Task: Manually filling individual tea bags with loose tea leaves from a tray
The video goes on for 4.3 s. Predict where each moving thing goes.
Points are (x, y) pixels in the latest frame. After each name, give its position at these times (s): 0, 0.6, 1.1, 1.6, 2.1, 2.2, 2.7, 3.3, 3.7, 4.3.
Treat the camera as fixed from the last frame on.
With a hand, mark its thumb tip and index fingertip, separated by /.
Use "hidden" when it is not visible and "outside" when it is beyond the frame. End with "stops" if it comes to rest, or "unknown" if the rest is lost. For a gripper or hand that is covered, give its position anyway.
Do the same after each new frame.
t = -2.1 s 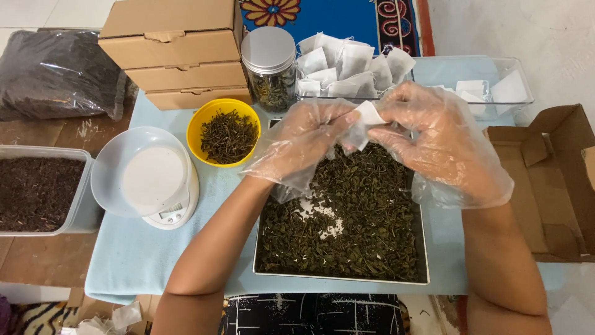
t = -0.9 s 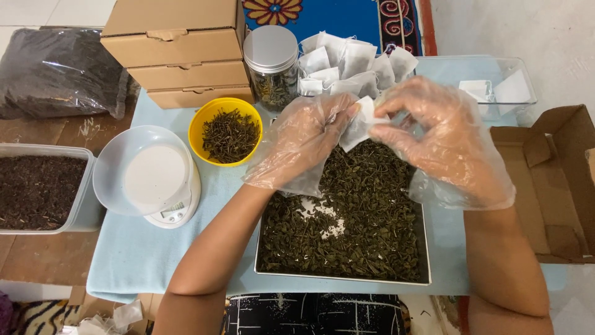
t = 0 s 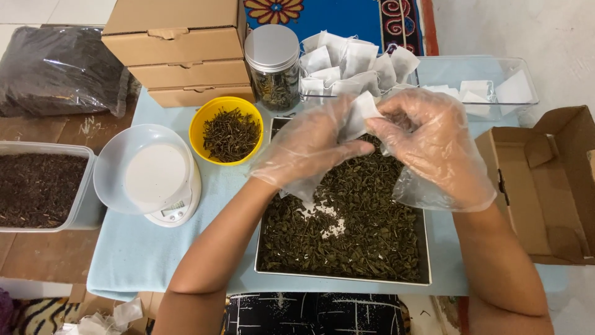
white drawstring tea bag: (360, 115) (335, 88) (340, 115) (352, 132) (348, 127) (348, 128) (354, 126) (373, 106) (364, 111) (347, 95)
left hand: (366, 143)/(366, 85) (340, 106)/(335, 112) (336, 128)/(337, 119) (345, 142)/(351, 115) (340, 136)/(349, 114) (339, 135)/(350, 119) (350, 140)/(360, 122) (364, 129)/(367, 126) (366, 132)/(373, 112) (343, 116)/(352, 103)
right hand: (369, 122)/(371, 121) (344, 159)/(340, 172) (370, 172)/(366, 168) (380, 139)/(373, 136) (384, 128)/(378, 128) (386, 127)/(379, 124) (378, 118)/(374, 114) (382, 116)/(389, 101) (380, 111)/(382, 108) (355, 182)/(332, 178)

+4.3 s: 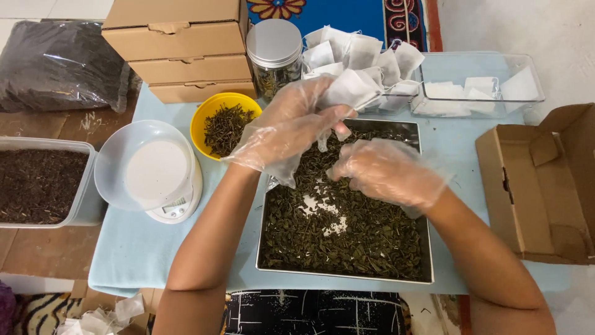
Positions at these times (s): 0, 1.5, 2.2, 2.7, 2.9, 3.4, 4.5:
white drawstring tea bag: (351, 90) (368, 118) (371, 126) (370, 129) (366, 131) (357, 141) (153, 161)
left hand: (347, 112)/(356, 99) (360, 135)/(371, 130) (367, 149)/(378, 140) (370, 124)/(357, 136) (372, 126)/(364, 122) (365, 123)/(359, 128) (135, 149)/(136, 151)
right hand: (357, 179)/(333, 175) (396, 112)/(396, 103) (385, 127)/(383, 123) (385, 126)/(387, 122) (380, 125)/(386, 119) (375, 134)/(371, 123) (378, 133)/(368, 123)

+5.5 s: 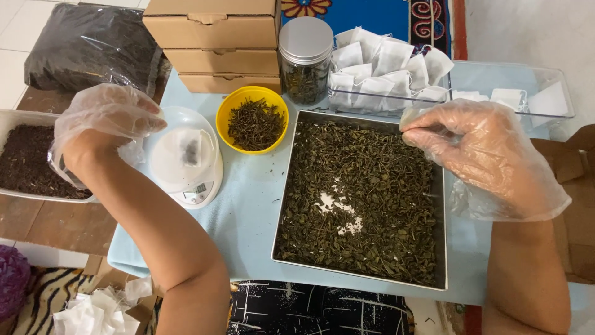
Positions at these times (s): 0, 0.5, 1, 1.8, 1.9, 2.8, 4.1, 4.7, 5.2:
white drawstring tea bag: (191, 150) (191, 150) (191, 150) (190, 151) (190, 151) (351, 154) (373, 122) (348, 107) (352, 115)
left hand: (156, 126)/(157, 117) (160, 123)/(160, 117) (166, 124)/(164, 118) (190, 134)/(158, 116) (192, 135)/(165, 118) (365, 134)/(356, 145) (370, 140)/(379, 139) (350, 118)/(350, 111) (351, 126)/(355, 120)
right hand: (409, 138)/(399, 131) (410, 139)/(400, 131) (411, 139)/(401, 132) (406, 142)/(397, 131) (407, 142)/(398, 132) (370, 156)/(374, 142) (394, 135)/(399, 128) (386, 178)/(371, 184) (367, 190)/(365, 185)

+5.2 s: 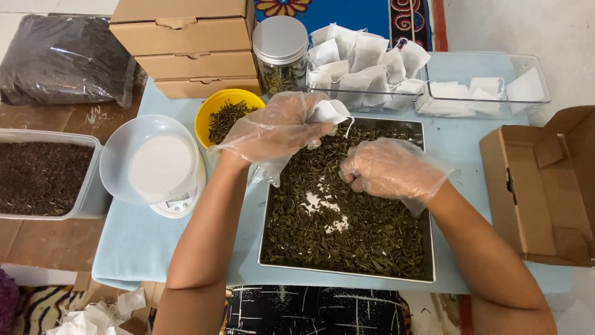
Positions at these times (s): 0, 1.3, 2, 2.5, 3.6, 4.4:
white drawstring tea bag: (329, 113) (349, 143) (330, 122) (341, 139) (359, 131) (359, 130)
left hand: (327, 124)/(332, 117) (349, 155)/(335, 156) (327, 138)/(333, 126) (340, 149)/(327, 154) (367, 152)/(369, 148) (366, 150)/(373, 145)
right hand: (351, 186)/(349, 181) (366, 143)/(364, 144) (342, 205)/(340, 204) (372, 183)/(358, 183) (371, 138)/(373, 123) (373, 133)/(377, 124)

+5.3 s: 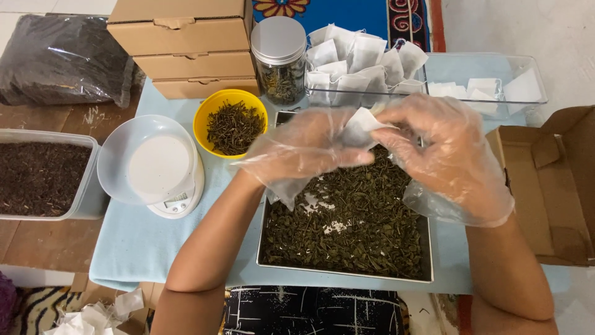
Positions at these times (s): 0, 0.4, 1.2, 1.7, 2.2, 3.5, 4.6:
white drawstring tea bag: (361, 128) (352, 149) (157, 136) (160, 156) (160, 156) (159, 159) (347, 132)
left hand: (368, 152)/(366, 143) (355, 116)/(356, 129) (159, 138)/(158, 131) (135, 139)/(130, 130) (132, 138)/(127, 126) (157, 159)/(136, 134) (328, 119)/(335, 122)
right hand: (373, 134)/(376, 127) (366, 143)/(367, 149) (380, 125)/(377, 120) (379, 125)/(374, 120) (378, 127)/(374, 122) (380, 126)/(377, 124) (350, 158)/(352, 103)

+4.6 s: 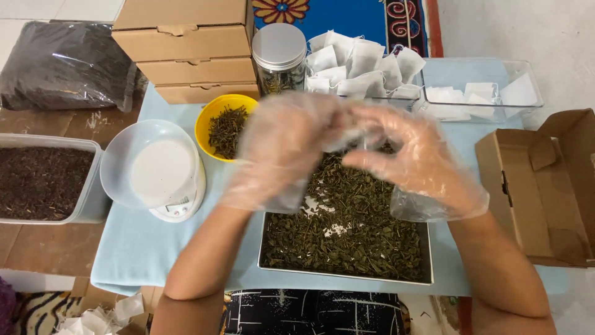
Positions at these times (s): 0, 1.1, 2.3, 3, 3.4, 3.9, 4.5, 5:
white drawstring tea bag: (346, 136) (408, 63) stops
left hand: (327, 124)/(334, 127) (305, 85)/(307, 88) (325, 174)/(323, 149) (333, 163)/(340, 144) (335, 162)/(341, 155) (339, 166)/(331, 155) (326, 151)/(327, 152) (257, 119)/(234, 100)
right hand: (349, 162)/(350, 108) (413, 66)/(409, 61) (364, 167)/(359, 144) (364, 164)/(354, 148) (350, 189)/(352, 191) (347, 171)/(346, 167) (336, 172)/(338, 168) (357, 163)/(350, 164)

